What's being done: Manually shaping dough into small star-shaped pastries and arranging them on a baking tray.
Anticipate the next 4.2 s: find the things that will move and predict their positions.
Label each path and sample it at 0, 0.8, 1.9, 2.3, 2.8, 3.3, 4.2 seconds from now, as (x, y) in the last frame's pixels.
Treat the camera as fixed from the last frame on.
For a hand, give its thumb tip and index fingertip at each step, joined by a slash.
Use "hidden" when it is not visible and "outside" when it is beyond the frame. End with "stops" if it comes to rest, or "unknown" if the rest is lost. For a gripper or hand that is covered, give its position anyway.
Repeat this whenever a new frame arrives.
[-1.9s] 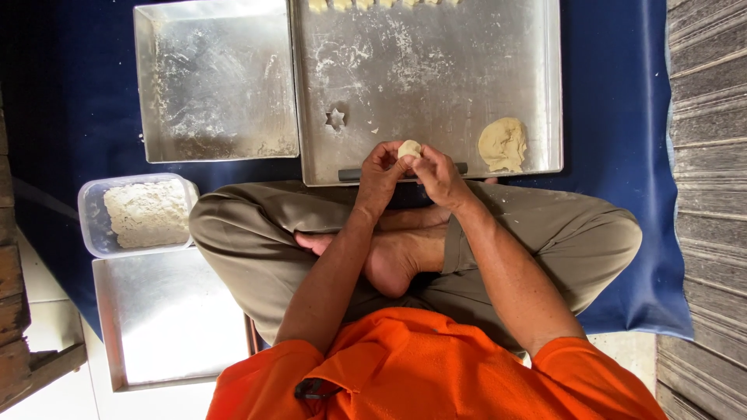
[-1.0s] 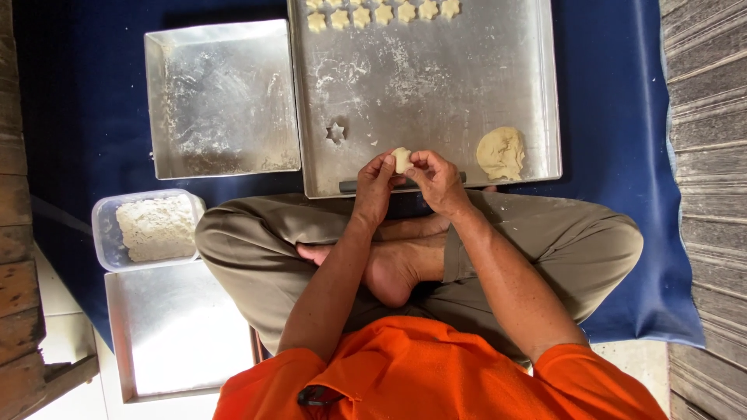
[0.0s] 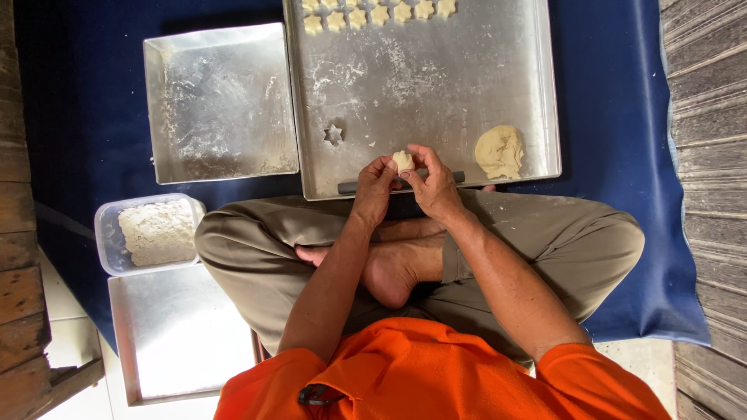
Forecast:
left hand: (395, 161)/(401, 158) (395, 162)/(406, 164) (393, 158)/(398, 163) (405, 167)/(403, 160) (407, 164)/(410, 172) (395, 163)/(405, 173) (403, 164)/(412, 170)
right hand: (402, 171)/(408, 145) (412, 163)/(414, 161) (412, 164)/(406, 154) (409, 165)/(414, 153) (412, 163)/(417, 155) (411, 166)/(413, 157) (404, 175)/(419, 156)

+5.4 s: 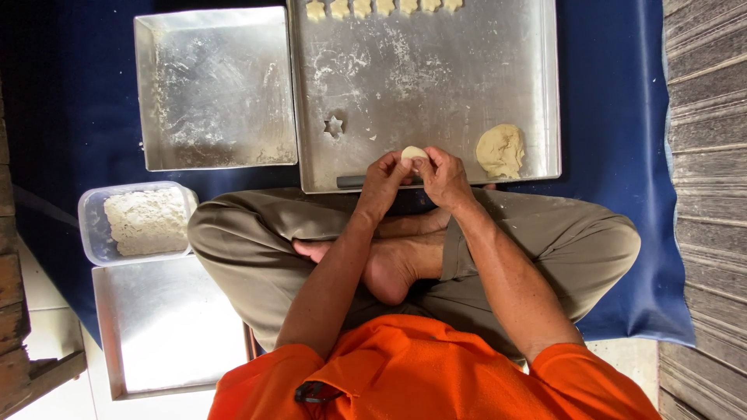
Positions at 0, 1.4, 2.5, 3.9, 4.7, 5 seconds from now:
right hand: (415, 158)/(418, 167) (400, 174)/(412, 158) (407, 165)/(411, 158) stops

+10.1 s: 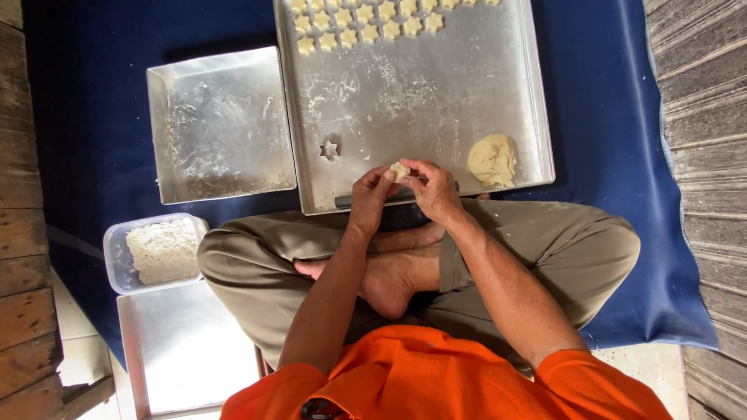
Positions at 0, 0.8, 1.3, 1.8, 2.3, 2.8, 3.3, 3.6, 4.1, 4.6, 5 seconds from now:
small piece of pale dough: (399, 170) (399, 172) (396, 169) (397, 172) (395, 171) (398, 178) (381, 171) (380, 170) (341, 171) (389, 165) (393, 166)
dark gray pipe rolling pin: (397, 195) (397, 195) (397, 195) (397, 195) (397, 195) (397, 195) (397, 195) (390, 196) (395, 177) (404, 138) (403, 135)
left hand: (389, 172)/(394, 167) (400, 172)/(397, 168) (404, 174)/(396, 163) (405, 177)/(402, 168) (403, 173)/(401, 172) (397, 172)/(395, 165) (388, 170)/(385, 164) (383, 169)/(378, 160) (350, 170)/(336, 159) (392, 171)/(383, 151) (394, 173)/(390, 156)
right hand: (401, 177)/(404, 160) (410, 170)/(406, 166) (408, 168)/(405, 164) (410, 168)/(403, 175) (405, 170)/(401, 167) (409, 167)/(403, 168) (390, 184)/(393, 165) (407, 191)/(408, 184) (420, 184)/(418, 170) (422, 162)/(427, 143) (421, 158)/(428, 142)

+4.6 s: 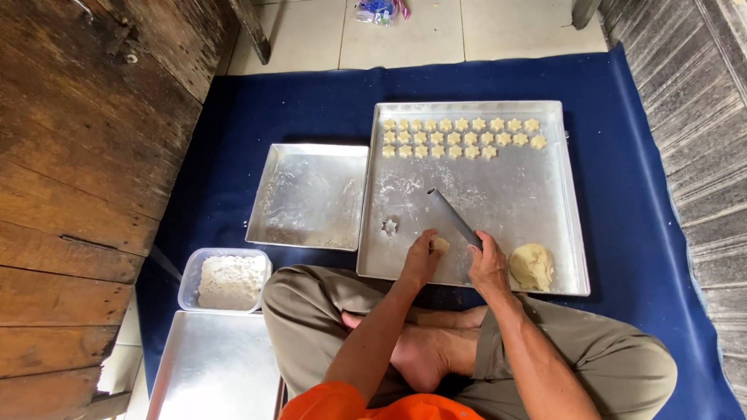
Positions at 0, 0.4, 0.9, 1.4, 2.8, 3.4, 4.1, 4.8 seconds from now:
dark gray pipe rolling pin: (460, 222) (458, 221) (442, 241) (454, 256) (453, 248) (456, 259) (456, 243) (457, 243)
left hand: (441, 251)/(436, 233) (442, 254)/(440, 239) (408, 237)/(406, 224) (448, 264)/(433, 239) (429, 263)/(435, 234) (436, 273)/(435, 250) (435, 237)/(439, 219) (436, 241)/(432, 225)
right hand: (472, 245)/(477, 231) (470, 243)/(478, 230) (463, 254)/(461, 239) (458, 256)/(459, 245) (460, 241)/(468, 228) (465, 260)/(473, 241) (470, 222)/(476, 205) (470, 228)/(477, 213)

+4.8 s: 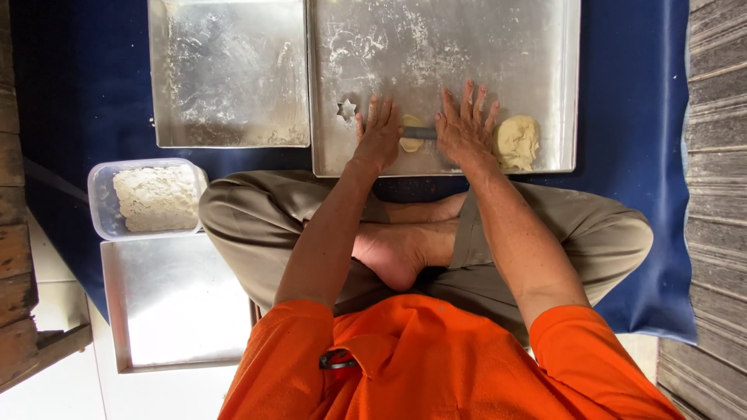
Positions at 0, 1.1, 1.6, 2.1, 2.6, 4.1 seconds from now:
small piece of pale dough: (411, 133) (411, 133) (418, 142) (424, 109) (411, 146) (411, 146)
dark gray pipe rolling pin: (424, 133) (467, 68) (473, 71) (468, 69) (421, 123) (419, 133)
left hand: (399, 130)/(393, 107) (401, 123)/(397, 110) (414, 126)/(414, 117) (415, 114)/(419, 113) (374, 140)/(378, 121) (396, 120)/(387, 96)
right hand: (440, 113)/(449, 89) (468, 114)/(478, 95) (478, 113)/(487, 96) (473, 112)/(479, 97) (440, 136)/(436, 118) (434, 114)/(439, 88)

